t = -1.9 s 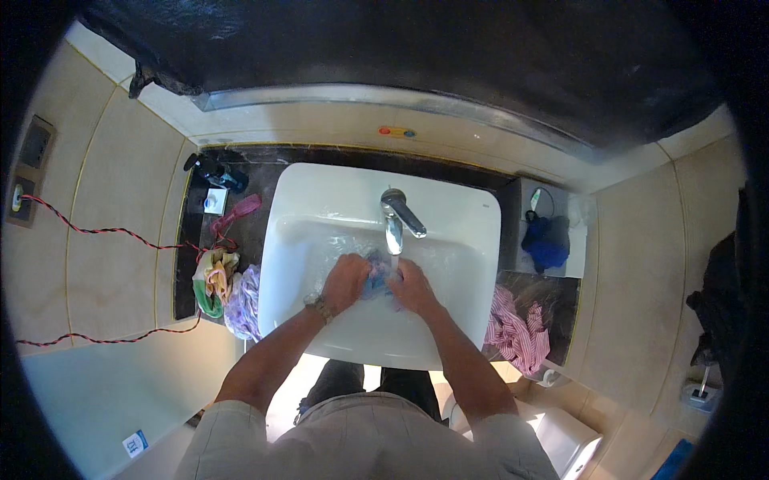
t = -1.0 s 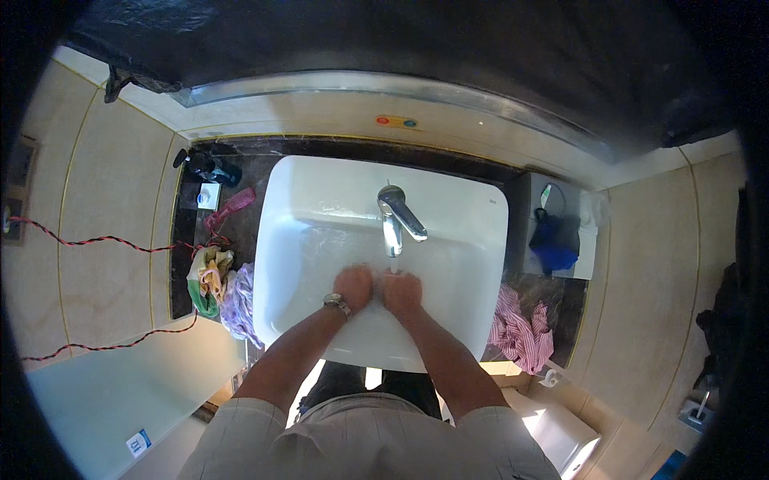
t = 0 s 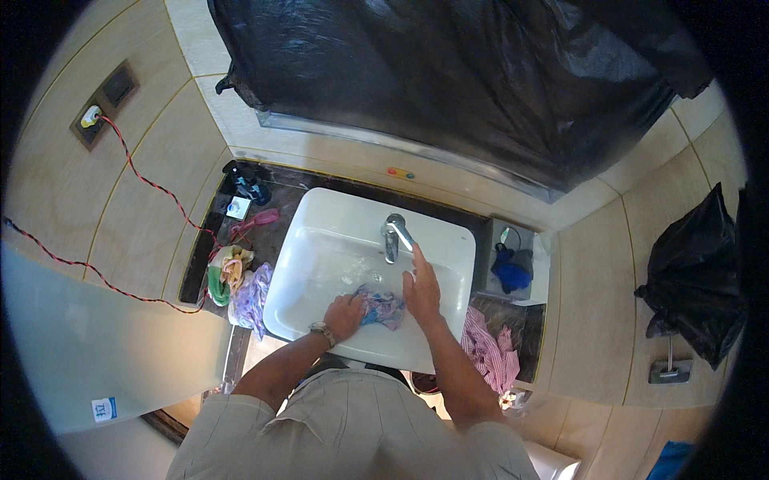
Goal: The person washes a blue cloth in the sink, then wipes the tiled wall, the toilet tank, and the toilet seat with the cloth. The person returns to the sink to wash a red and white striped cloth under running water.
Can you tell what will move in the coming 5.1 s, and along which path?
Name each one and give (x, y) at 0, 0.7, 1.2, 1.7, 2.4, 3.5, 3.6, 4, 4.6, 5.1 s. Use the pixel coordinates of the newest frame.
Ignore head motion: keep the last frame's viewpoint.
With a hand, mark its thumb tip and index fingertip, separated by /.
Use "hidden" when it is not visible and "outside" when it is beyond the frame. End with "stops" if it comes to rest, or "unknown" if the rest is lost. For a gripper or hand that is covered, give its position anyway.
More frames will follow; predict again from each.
light blue and pink patterned cloth: (379, 308) (369, 307) (348, 308) (377, 298) (345, 302) (341, 303) (343, 299) (368, 298) (352, 292) (365, 289)
left hand: (362, 311)/(361, 298) (348, 314)/(345, 299) (331, 276)/(354, 289) (366, 285)/(358, 277) (344, 276)/(356, 281) (333, 275)/(348, 284) (334, 280)/(347, 283) (352, 282)/(348, 279) (337, 303)/(323, 294) (363, 312)/(367, 290)
right hand: (406, 275)/(418, 247) (385, 313)/(396, 303) (340, 297)/(348, 295) (384, 284)/(399, 290) (334, 295)/(339, 294) (330, 291)/(333, 292) (324, 290)/(328, 289) (380, 297)/(392, 286) (373, 303)/(380, 296) (389, 306)/(393, 302)

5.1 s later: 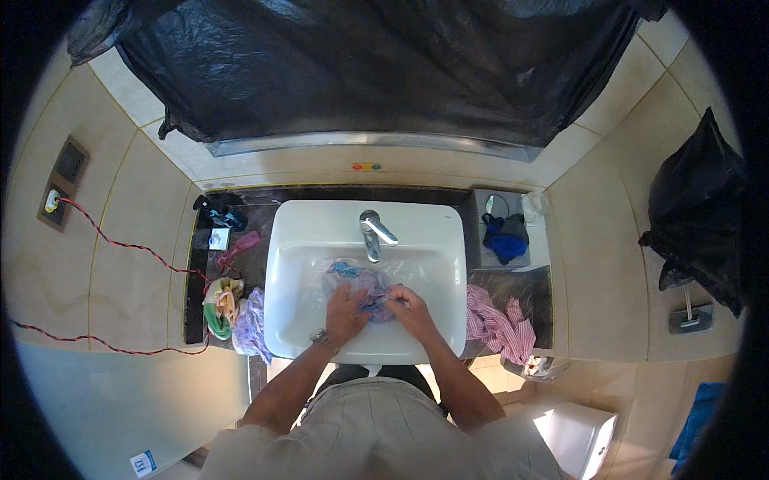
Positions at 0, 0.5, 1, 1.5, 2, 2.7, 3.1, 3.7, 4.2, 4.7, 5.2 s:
light blue and pink patterned cloth: (361, 292) (376, 299) (361, 301) (340, 299) (365, 294) (367, 283) (368, 313) (370, 323) (387, 310) (391, 312) (383, 299)
left hand: (364, 315)/(362, 292) (337, 283)/(338, 275) (290, 274)/(292, 278) (284, 290)/(284, 291) (326, 302)/(330, 307) (361, 313)/(389, 329) (336, 292)/(377, 287) (361, 302)/(374, 308) (376, 302)/(393, 301) (382, 300)/(403, 308) (400, 321)/(382, 304)
right hand: (388, 303)/(391, 298) (421, 306)/(428, 288) (440, 294)/(438, 276) (356, 314)/(349, 301) (372, 318)/(375, 306) (390, 295)/(382, 269) (381, 350)/(373, 329) (383, 353)/(380, 333) (409, 274)/(392, 277) (401, 271)/(395, 269) (375, 281)/(384, 275)

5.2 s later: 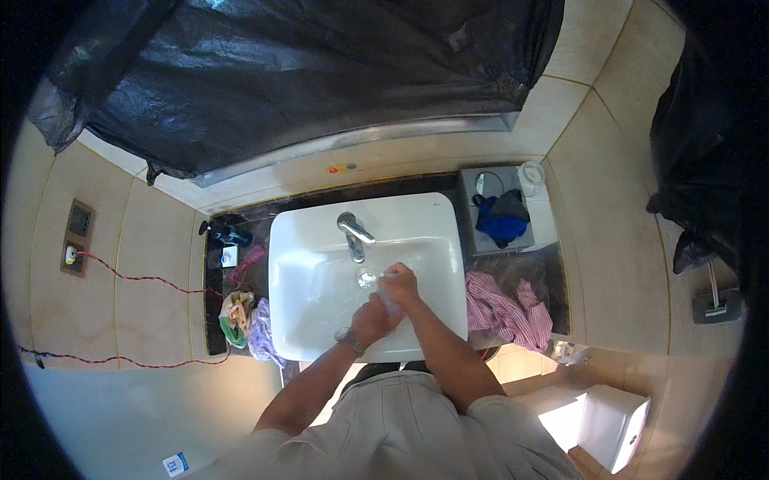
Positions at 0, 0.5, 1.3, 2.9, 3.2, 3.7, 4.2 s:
light blue and pink patterned cloth: (386, 296) (390, 296) (386, 300) (360, 310) (374, 309) (373, 307) (319, 302)
left hand: (402, 317)/(384, 302) (385, 293)/(392, 297) (399, 312)/(382, 300) (381, 323)/(372, 310) (383, 314)/(370, 301) (387, 320)/(374, 297) (331, 322)/(317, 297)
right hand: (377, 279)/(387, 272) (414, 255)/(398, 261) (374, 288)/(380, 280) (358, 285)/(364, 284) (372, 280)/(375, 284) (384, 280)/(384, 279) (332, 283)/(325, 288)

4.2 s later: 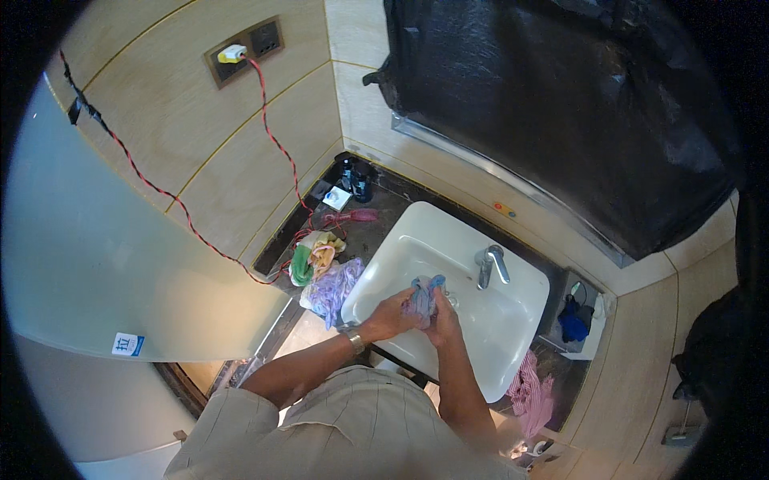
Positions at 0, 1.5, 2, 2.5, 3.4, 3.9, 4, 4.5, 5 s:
light blue and pink patterned cloth: (423, 296) (336, 273) (336, 273) (336, 273) (336, 273) (336, 273) (336, 273) (336, 273) hidden
dark blue and gray cloth: (574, 320) (574, 320) (574, 320) (571, 319) (594, 327) (622, 329) (612, 349) (531, 457) (521, 476)
left hand: (421, 320)/(414, 290) (427, 311)/(433, 299) (446, 342)/(462, 314) (461, 358)/(472, 342) (474, 363)/(482, 354) (484, 347)/(487, 343) (507, 332)/(507, 334) (529, 448)/(532, 438) outside
right hand: (438, 288)/(422, 287) (435, 310)/(434, 306) (511, 321)/(521, 314) (568, 319)/(575, 313) (604, 330)/(607, 326) (633, 347)/(636, 342) (617, 370)/(623, 362) (533, 462)/(533, 448) (522, 466)/(522, 454)

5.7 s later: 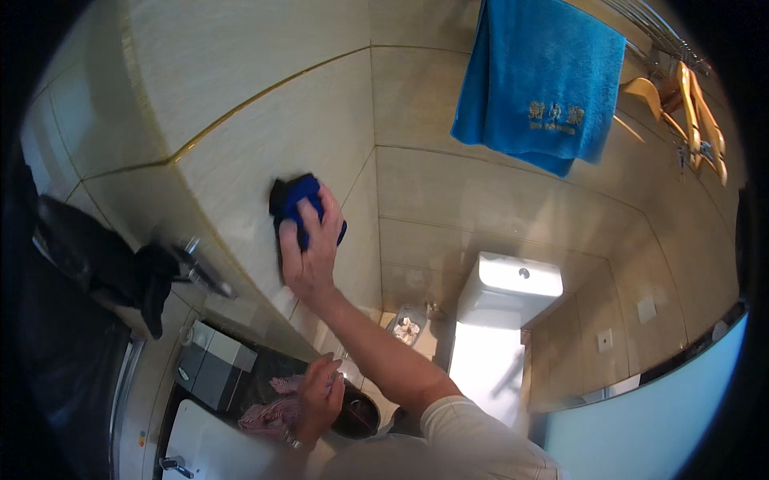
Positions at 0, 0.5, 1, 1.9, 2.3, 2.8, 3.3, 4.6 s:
dark blue and gray cloth: (304, 210) (373, 146) (314, 245) (327, 292) (342, 346) (447, 360) (507, 357) hidden
left hand: (341, 379)/(339, 363) (367, 316)/(364, 297) (337, 281)/(331, 263) (343, 282)/(340, 261) (352, 311)/(346, 288) (452, 368)/(444, 344) (513, 367)/(504, 345) (551, 151)/(555, 137)
right hand: (285, 227)/(300, 198) (363, 151)/(369, 146) (303, 263)/(308, 242) (310, 324)/(315, 305) (332, 353)/(327, 344) (446, 347)/(433, 349) (500, 348)/(489, 348) (543, 160)/(547, 143)

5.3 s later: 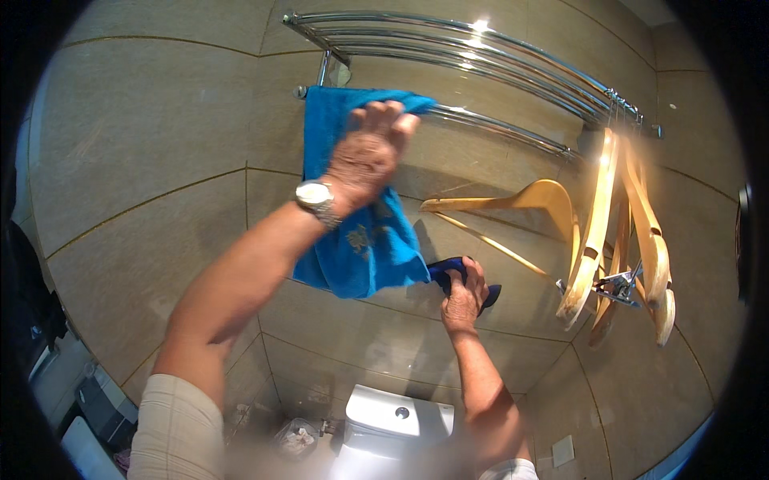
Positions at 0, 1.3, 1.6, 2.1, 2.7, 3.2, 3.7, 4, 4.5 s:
dark blue and gray cloth: (461, 281) (448, 281) (450, 283) (453, 287) (364, 238) (544, 268) (393, 292) (399, 298) (521, 340)
turquoise towel with gold lettering: (358, 194) (274, 146) (318, 172) (293, 188) stops
left hand: (387, 136)/(406, 117) (277, 91)/(288, 77) (295, 137)/(288, 113) (299, 266)/(294, 246) (340, 266)/(333, 238) (382, 265)/(385, 245) (381, 276)/(384, 248) (376, 297)/(380, 275) (387, 311)/(388, 289)
right hand: (451, 291)/(447, 273) (450, 297)/(446, 277) (447, 299)/(444, 277) (455, 301)/(452, 280) (333, 259)/(331, 243) (530, 268)/(545, 260) (356, 300)/(354, 278) (363, 316)/(364, 296) (509, 344)/(519, 336)

